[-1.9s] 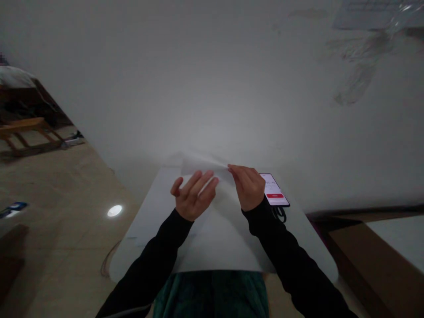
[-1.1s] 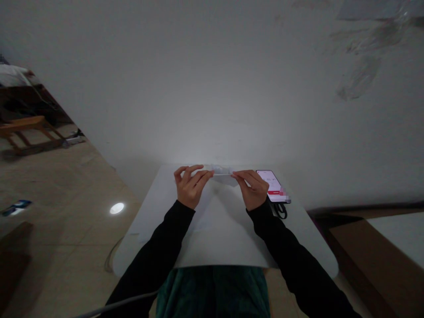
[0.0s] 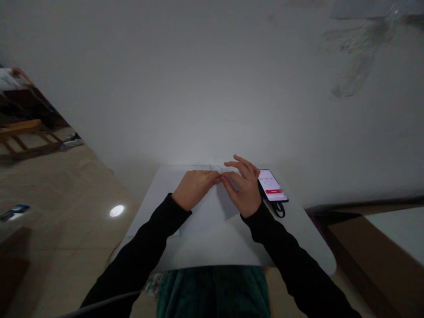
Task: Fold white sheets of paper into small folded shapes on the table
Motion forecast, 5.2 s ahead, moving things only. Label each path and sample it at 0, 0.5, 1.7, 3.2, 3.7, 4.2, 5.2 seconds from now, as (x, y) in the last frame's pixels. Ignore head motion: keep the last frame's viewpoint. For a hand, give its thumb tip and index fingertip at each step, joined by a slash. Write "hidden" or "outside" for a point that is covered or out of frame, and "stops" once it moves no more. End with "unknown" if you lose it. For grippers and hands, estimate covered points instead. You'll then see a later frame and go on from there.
white sheet of paper: (209, 205) (204, 214) (200, 209) (205, 207) (199, 195) (189, 198) (210, 198)
left hand: (219, 180)/(215, 181) (216, 186)/(215, 188) (199, 187)/(199, 186) (212, 187)/(213, 187) (186, 166)/(188, 170) unknown
right hand: (226, 175)/(223, 176) (226, 182)/(226, 185) (221, 184)/(219, 188) (217, 182)/(217, 185) (251, 165)/(250, 166) (216, 181)/(215, 181) (217, 183)/(218, 186)

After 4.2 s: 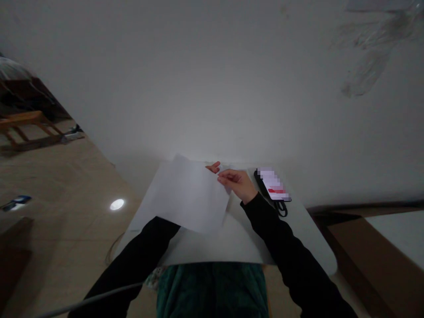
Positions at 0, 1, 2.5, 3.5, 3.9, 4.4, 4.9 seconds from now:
white sheet of paper: (191, 194) (212, 195) (224, 183) (216, 173) stops
right hand: (219, 178)/(218, 179) (219, 180)/(220, 183) (244, 169)/(241, 169) (236, 170)/(236, 170) stops

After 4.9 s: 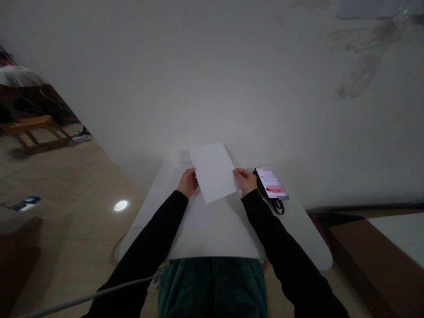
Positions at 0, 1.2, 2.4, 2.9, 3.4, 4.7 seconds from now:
white sheet of paper: (214, 171) (215, 171) (216, 179) (206, 208) (208, 214) (214, 221)
left hand: (195, 169)/(201, 172) (198, 167)/(206, 168) (208, 174)/(205, 172) (170, 196)/(170, 193) (202, 184)/(204, 180) (212, 185)/(212, 184)

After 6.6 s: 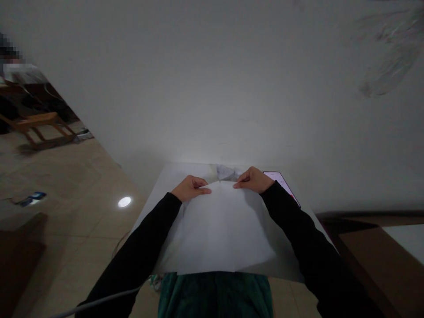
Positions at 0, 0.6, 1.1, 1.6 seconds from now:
white sheet of paper: (221, 225) (223, 223) (222, 218) (219, 199)
left hand: (211, 192)/(209, 193) (204, 192)/(201, 191) (194, 189)/(190, 189) (190, 179)/(184, 177)
right hand: (234, 188)/(235, 189) (246, 193)/(247, 193) (249, 189)/(250, 188) (254, 179)/(258, 179)

